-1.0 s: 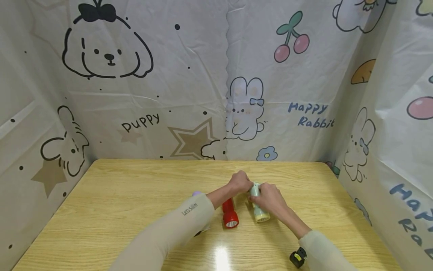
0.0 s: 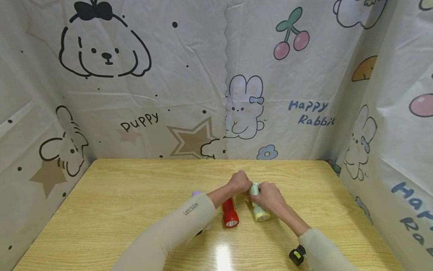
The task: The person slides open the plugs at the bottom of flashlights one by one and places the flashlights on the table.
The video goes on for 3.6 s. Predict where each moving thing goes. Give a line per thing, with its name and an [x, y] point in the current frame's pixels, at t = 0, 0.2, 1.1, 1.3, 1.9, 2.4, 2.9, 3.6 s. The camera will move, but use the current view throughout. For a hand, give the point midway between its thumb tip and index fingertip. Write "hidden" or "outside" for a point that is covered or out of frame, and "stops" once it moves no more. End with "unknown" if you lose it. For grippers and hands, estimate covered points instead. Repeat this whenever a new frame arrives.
left hand: [241, 184] [242, 184] [243, 185] [243, 185] [243, 184] [245, 185] [247, 186] [245, 172]

